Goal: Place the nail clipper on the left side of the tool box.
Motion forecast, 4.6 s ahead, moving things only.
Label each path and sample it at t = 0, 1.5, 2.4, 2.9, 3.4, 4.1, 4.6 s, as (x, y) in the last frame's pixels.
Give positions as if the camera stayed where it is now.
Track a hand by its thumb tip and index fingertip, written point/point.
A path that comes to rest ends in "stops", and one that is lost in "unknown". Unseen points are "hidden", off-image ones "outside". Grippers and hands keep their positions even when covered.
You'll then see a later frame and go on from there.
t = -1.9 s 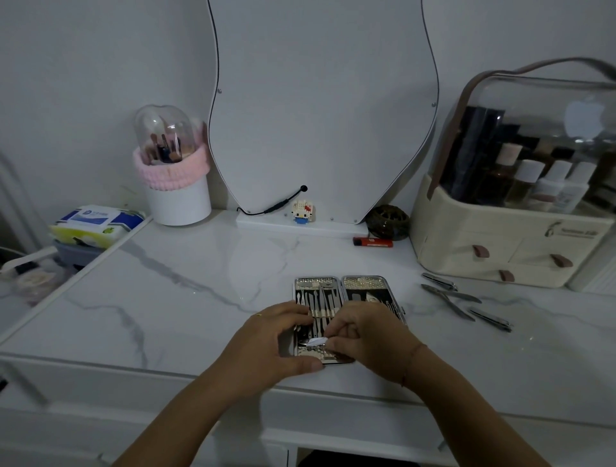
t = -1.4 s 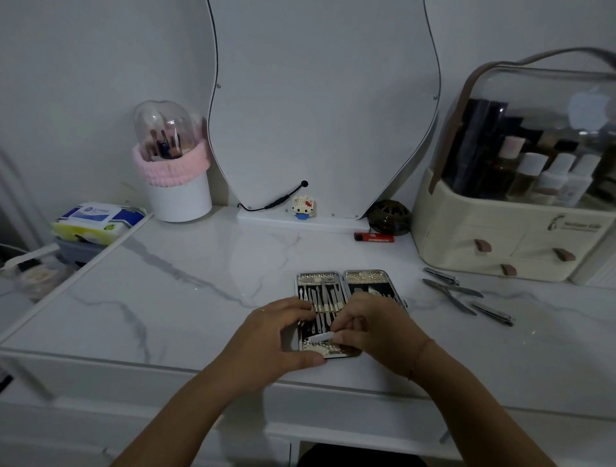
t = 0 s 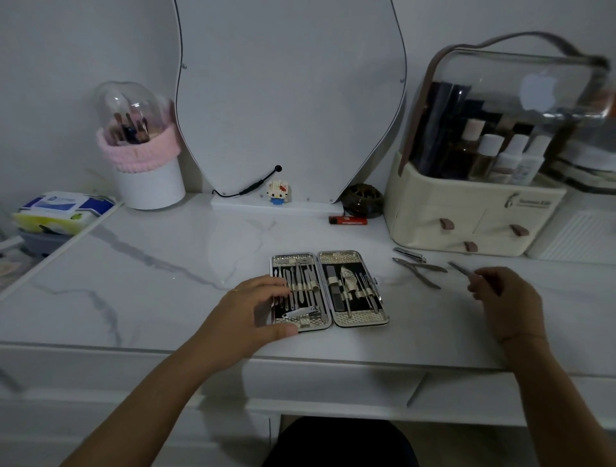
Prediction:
large silver nail clipper: (466, 272) (301, 273) (285, 288) (296, 286) (282, 305) (277, 319) (289, 318)
left hand: (301, 329)/(296, 290) (289, 269)/(286, 282) (294, 301)/(272, 304) (282, 279)/(282, 276) (264, 306)/(268, 298) (265, 321)/(267, 312) (277, 315)/(283, 305)
right hand: (472, 272)/(470, 272) (330, 272)/(323, 284) (294, 300)/(292, 302) (317, 284)/(310, 286) (324, 283)/(315, 280) (333, 290)/(325, 284) (331, 294)/(323, 288)

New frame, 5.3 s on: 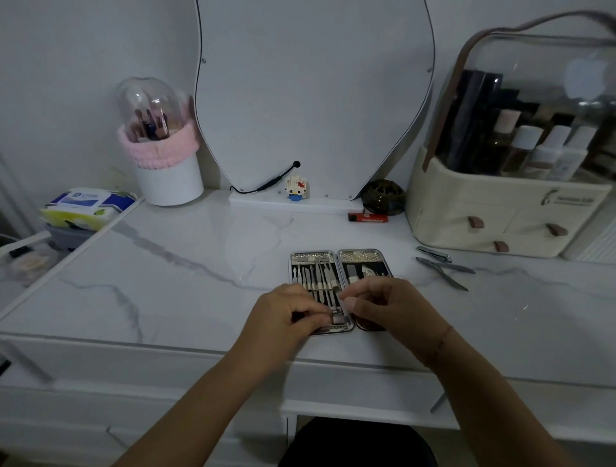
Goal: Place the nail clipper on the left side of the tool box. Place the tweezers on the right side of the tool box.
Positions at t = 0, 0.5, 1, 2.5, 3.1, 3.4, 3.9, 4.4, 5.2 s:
small silver nail clipper: (434, 253) (434, 253) (434, 251) (358, 234) (361, 236) (387, 250) (373, 252) (364, 255) (359, 256)
left hand: (331, 317)/(335, 308) (324, 299)/(321, 276) (324, 256)/(323, 246) (342, 236)/(350, 230) (343, 241)/(350, 235) (348, 252)/(351, 243) (345, 247)/(351, 248) (344, 243)/(350, 248) (342, 242)/(347, 247)
right hand: (344, 299)/(339, 298) (376, 279)/(371, 273) (444, 256)/(444, 249) (368, 228)/(359, 231) (377, 224)/(363, 229) (407, 232)/(398, 243) (393, 240)/(381, 247) (375, 245)/(373, 253) (367, 254)/(366, 250)

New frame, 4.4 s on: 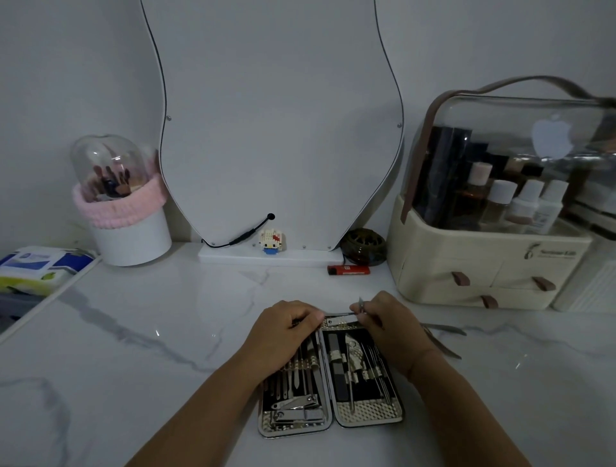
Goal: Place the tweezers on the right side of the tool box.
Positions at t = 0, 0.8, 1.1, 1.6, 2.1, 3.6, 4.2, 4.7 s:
metal cuticle nippers (tweezers): (434, 332) (434, 332) (434, 332) (437, 337) (361, 316) (372, 320) (368, 325) (368, 327)
left hand: (321, 309)/(329, 312) (320, 308)/(326, 310) (316, 305)/(324, 310) (315, 303)/(324, 312) (351, 287)/(358, 276) (358, 343)/(354, 339) (353, 336)/(353, 338) (351, 330)/(348, 335)
right hand: (356, 307)/(355, 315) (348, 317)/(347, 312) (416, 321)/(422, 308) (442, 341)/(449, 346) (366, 310)/(371, 308) (381, 289)/(375, 305) (378, 290)/(372, 308) (376, 290)/(369, 310)

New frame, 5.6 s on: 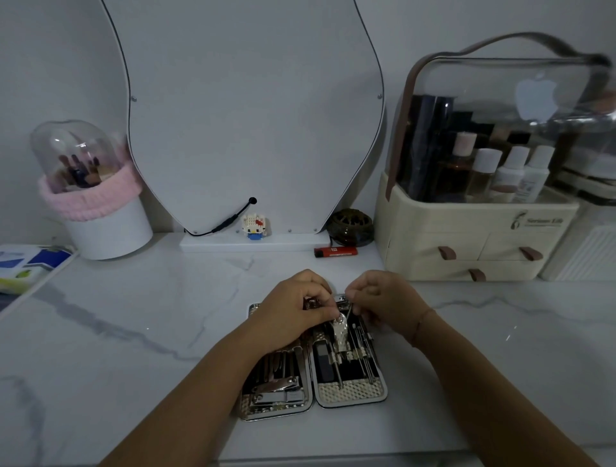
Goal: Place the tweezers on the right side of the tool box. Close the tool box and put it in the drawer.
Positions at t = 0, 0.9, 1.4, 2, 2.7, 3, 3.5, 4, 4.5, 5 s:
gold manicure tool case: (310, 355) (309, 358) (310, 359) (309, 358) (308, 356) (308, 355) (308, 355) (299, 359) (320, 352) (312, 337)
metal cuticle nippers (tweezers): (342, 314) (340, 337) (340, 338) (340, 338) (340, 348) (340, 347) (337, 344) (337, 344) hidden hidden
left hand: (342, 311)/(340, 312) (326, 287)/(328, 292) (325, 284)/(329, 296) (323, 279)/(327, 295) (280, 296)/(286, 305) (282, 295)/(288, 307) (272, 296)/(278, 303) (249, 331)/(272, 335) (311, 316)/(328, 301) (292, 358)/(300, 324)
right hand: (347, 292)/(349, 297) (346, 301)/(354, 307) (344, 308)/(349, 308) (349, 309)/(349, 308) (330, 321)/(334, 320) (333, 323)/(337, 322) (342, 316)/(348, 311) (365, 342)/(350, 347) (359, 352)/(346, 362) (334, 347)/(339, 303)

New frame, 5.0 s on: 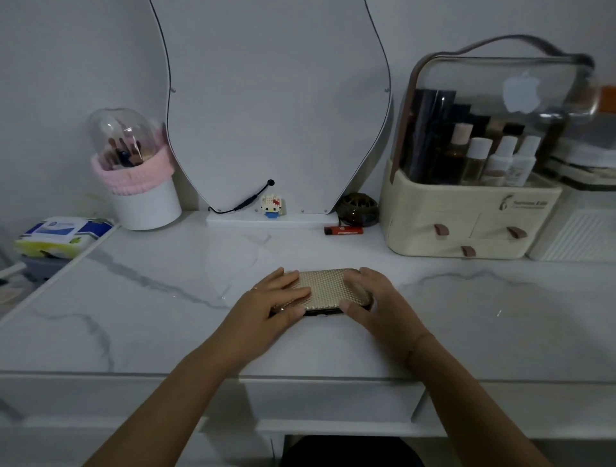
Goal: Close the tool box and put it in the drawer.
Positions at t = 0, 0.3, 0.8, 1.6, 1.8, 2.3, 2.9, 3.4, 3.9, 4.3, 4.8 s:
gold manicure tool case: (321, 292) (322, 292) (321, 292) (318, 296) (318, 296) (318, 296) (318, 296) (318, 296) (321, 297) (317, 288) (458, 318)
white vanity drawer: (529, 403) (529, 403) (529, 403) outside outside outside outside outside outside stops
left hand: (305, 307)/(311, 282) (303, 307)/(310, 286) (303, 309)/(310, 286) (477, 397)/(464, 341) (482, 404)/(464, 342) (550, 459)/(507, 391) outside outside (339, 310)/(332, 297) (286, 283)/(283, 286) (452, 324)/(406, 288)
right hand: (340, 302)/(345, 268) (338, 302)/(340, 273) (339, 305)/(343, 276) (518, 405)/(512, 410) (531, 418)/(523, 421) outside outside outside (438, 357)/(443, 316) (340, 294)/(357, 277) (538, 308)/(497, 319)

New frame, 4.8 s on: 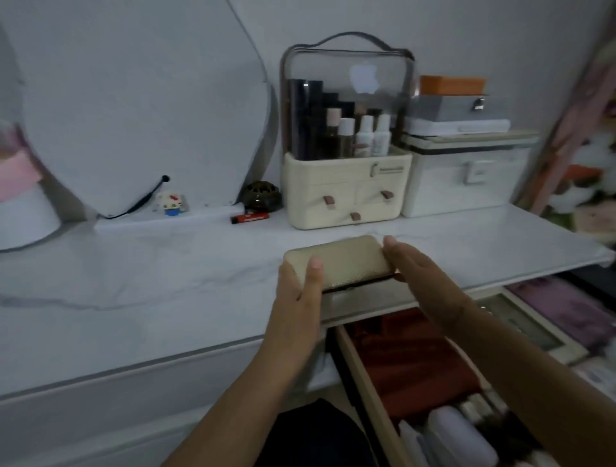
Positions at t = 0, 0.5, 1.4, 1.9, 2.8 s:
gold manicure tool case: (339, 263) (530, 313) (541, 339) (541, 339) hidden
white vanity drawer: (501, 390) (501, 390) outside (591, 452) (450, 318)
left hand: (316, 257)/(293, 247) (550, 294)/(479, 293) outside/(569, 362) outside/(511, 362) (372, 316)/(361, 283)
right hand: (381, 234)/(367, 257) (600, 283)/(570, 284) outside/(550, 350) outside/(553, 343) (432, 302)/(453, 268)

